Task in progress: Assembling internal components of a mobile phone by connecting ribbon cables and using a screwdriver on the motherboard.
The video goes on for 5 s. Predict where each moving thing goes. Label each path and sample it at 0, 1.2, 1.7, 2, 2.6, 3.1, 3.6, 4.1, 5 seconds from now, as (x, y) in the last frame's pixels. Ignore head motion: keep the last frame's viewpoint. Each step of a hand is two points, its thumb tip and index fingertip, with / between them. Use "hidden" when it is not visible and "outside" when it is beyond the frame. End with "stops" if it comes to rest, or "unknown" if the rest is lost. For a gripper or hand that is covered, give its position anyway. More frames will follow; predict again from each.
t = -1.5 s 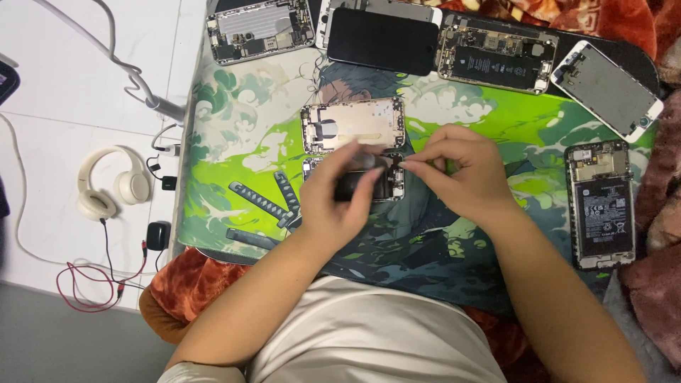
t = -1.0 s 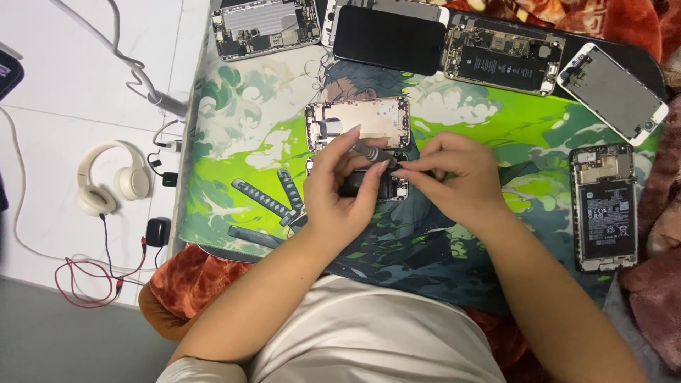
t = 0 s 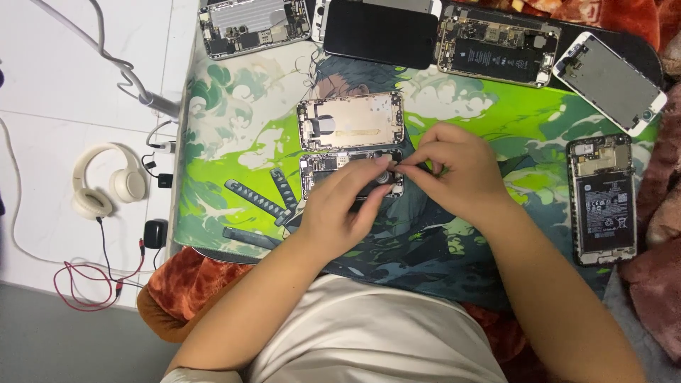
gray precision screwdriver: (383, 177) (397, 185) (365, 159) (381, 174) (376, 170) (379, 169) (378, 169) (364, 157) (382, 178)
left hand: (391, 187)/(390, 160) (380, 205)/(418, 192) (369, 175)/(347, 133) (389, 186)/(384, 150) (380, 180)/(370, 144) (383, 182)/(376, 147) (378, 181)/(370, 144) (375, 171)/(346, 132) (392, 190)/(387, 157)
right hand: (406, 163)/(407, 164) (403, 167)/(404, 167) (404, 168)/(407, 166) (405, 161)/(407, 163) (406, 161)/(407, 162) (406, 162)/(407, 163) (406, 161)/(407, 163) (393, 173)/(395, 173) (406, 162)/(407, 162)

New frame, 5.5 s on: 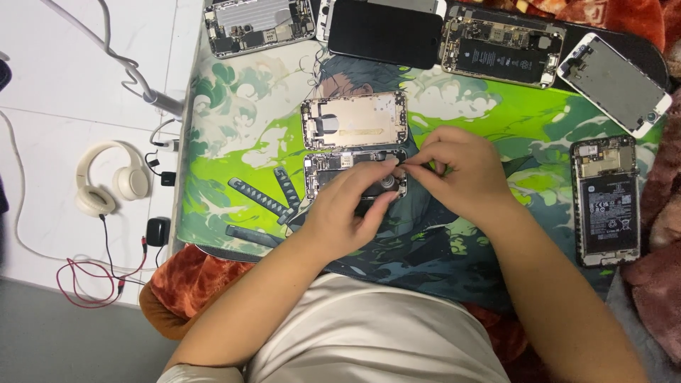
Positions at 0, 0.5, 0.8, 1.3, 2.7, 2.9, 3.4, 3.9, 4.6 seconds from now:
gray precision screwdriver: (388, 181) (389, 183) (392, 186) (402, 205) (349, 163) (359, 166) (357, 169) (352, 187) (382, 191)
left hand: (396, 193)/(394, 165) (397, 193)/(397, 165) (398, 198)/(402, 174) (378, 226)/(428, 218) (355, 176)/(329, 147) (369, 179)/(346, 150) (369, 181)/(343, 160) (366, 195)/(344, 166) (389, 199)/(385, 177)
right hand: (411, 162)/(410, 163) (411, 161)/(410, 163) (412, 162)/(410, 163) (405, 167)/(406, 168) (408, 167)/(406, 165) (399, 173)/(399, 173) (400, 172)/(398, 168) (415, 151)/(412, 153) (409, 158)/(411, 161)

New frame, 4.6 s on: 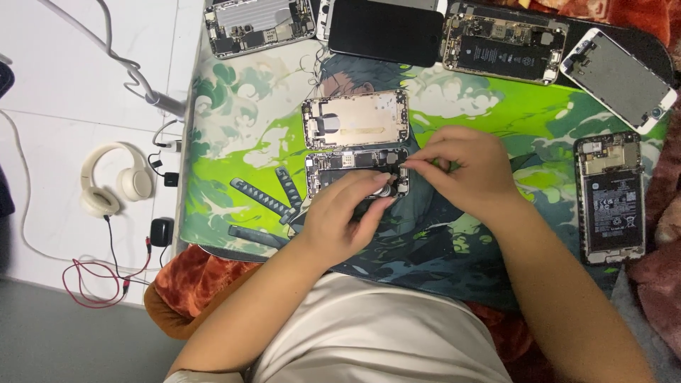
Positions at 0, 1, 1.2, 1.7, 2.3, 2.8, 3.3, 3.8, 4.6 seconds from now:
gray precision screwdriver: (384, 189) (390, 193) (391, 194) hidden hidden (405, 205) (399, 201) (400, 200) (387, 185)
left hand: (391, 198)/(386, 175) (388, 207)/(415, 193) (393, 202)/(399, 183) (397, 199)/(407, 183) (397, 202)/(408, 190) (393, 220)/(427, 215) (381, 226)/(419, 213) (388, 218)/(425, 207) (392, 199)/(390, 172)

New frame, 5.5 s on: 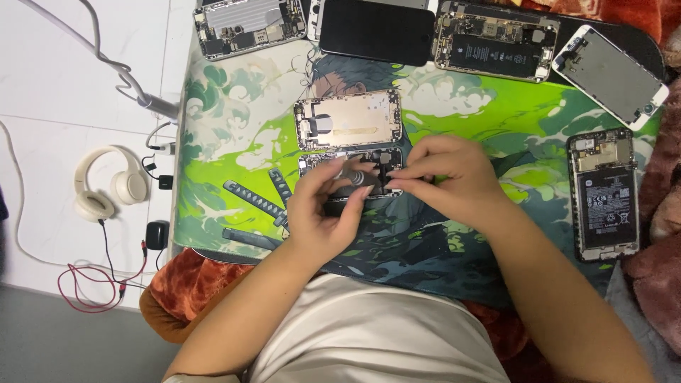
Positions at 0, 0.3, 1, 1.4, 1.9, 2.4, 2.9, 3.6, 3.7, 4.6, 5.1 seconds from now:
gray precision screwdriver: (359, 177) (357, 174) (372, 164) (375, 165) (379, 169) (384, 172) (389, 176) (359, 158) (357, 155) (391, 176) (361, 161)
left hand: (367, 189)/(343, 160) (364, 187)/(335, 159) (376, 175)/(365, 145) (380, 176)/(370, 149) (386, 198)/(411, 177) (378, 202)/(417, 180) (377, 204)/(410, 177) (364, 171)/(344, 135) (360, 169)/(336, 133) (381, 194)/(413, 178) (368, 173)/(351, 142)
right hand: (395, 177)/(394, 177) (391, 183)/(392, 182) (406, 150)/(403, 153) (404, 154)/(404, 154) (411, 155)/(407, 155) (408, 155)/(406, 156) stops

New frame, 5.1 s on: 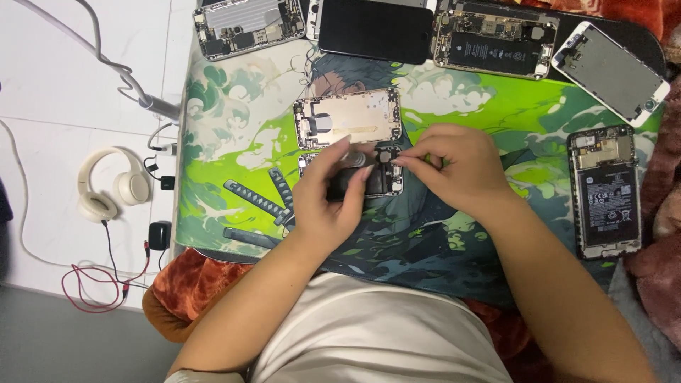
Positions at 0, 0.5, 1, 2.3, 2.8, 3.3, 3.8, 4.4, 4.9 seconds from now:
gray precision screwdriver: (360, 160) (371, 162) (371, 167) (355, 163) (312, 154) (277, 135) (280, 135) (332, 112) (328, 109)
left hand: (367, 171)/(350, 140) (375, 172)/(367, 143) (378, 176)/(373, 147) (366, 176)/(334, 140) (327, 165)/(288, 137) (287, 142)/(235, 122) (285, 142)/(235, 122) (336, 126)/(310, 90) (335, 117)/(313, 83)
right hand: (404, 155)/(403, 154) (403, 154)/(402, 153) (406, 195)/(403, 200) (394, 174)/(394, 172) (396, 146)/(395, 150) (352, 114)/(353, 119) (348, 119)/(350, 122) (398, 96)/(403, 105) (388, 105)/(387, 108)

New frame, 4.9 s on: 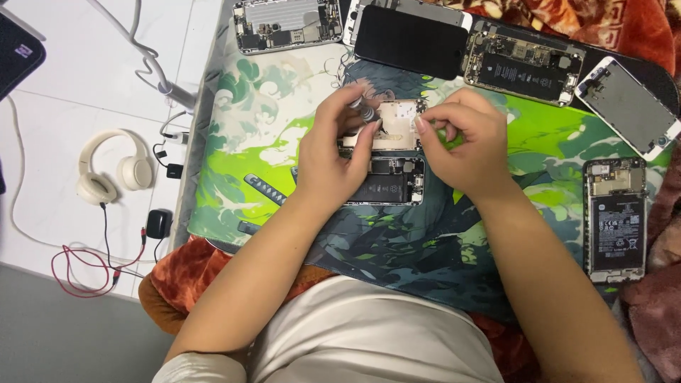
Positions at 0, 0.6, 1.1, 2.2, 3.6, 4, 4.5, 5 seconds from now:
gray precision screwdriver: (366, 112) (348, 103) (343, 100) (350, 104) (386, 152) (411, 157) (413, 158) hidden
left hand: (371, 121)/(356, 85) (357, 113)/(323, 75) (350, 107)/(316, 74) (361, 116)/(326, 80) (401, 167)/(386, 128) (418, 170)/(417, 133) (418, 170)/(420, 139) (428, 168)/(442, 175)
right hand: (420, 114)/(419, 117) (383, 131)/(386, 126) (384, 131)/(385, 121) (389, 129)/(390, 128) (451, 150)/(457, 171) (436, 160)/(449, 162) stops

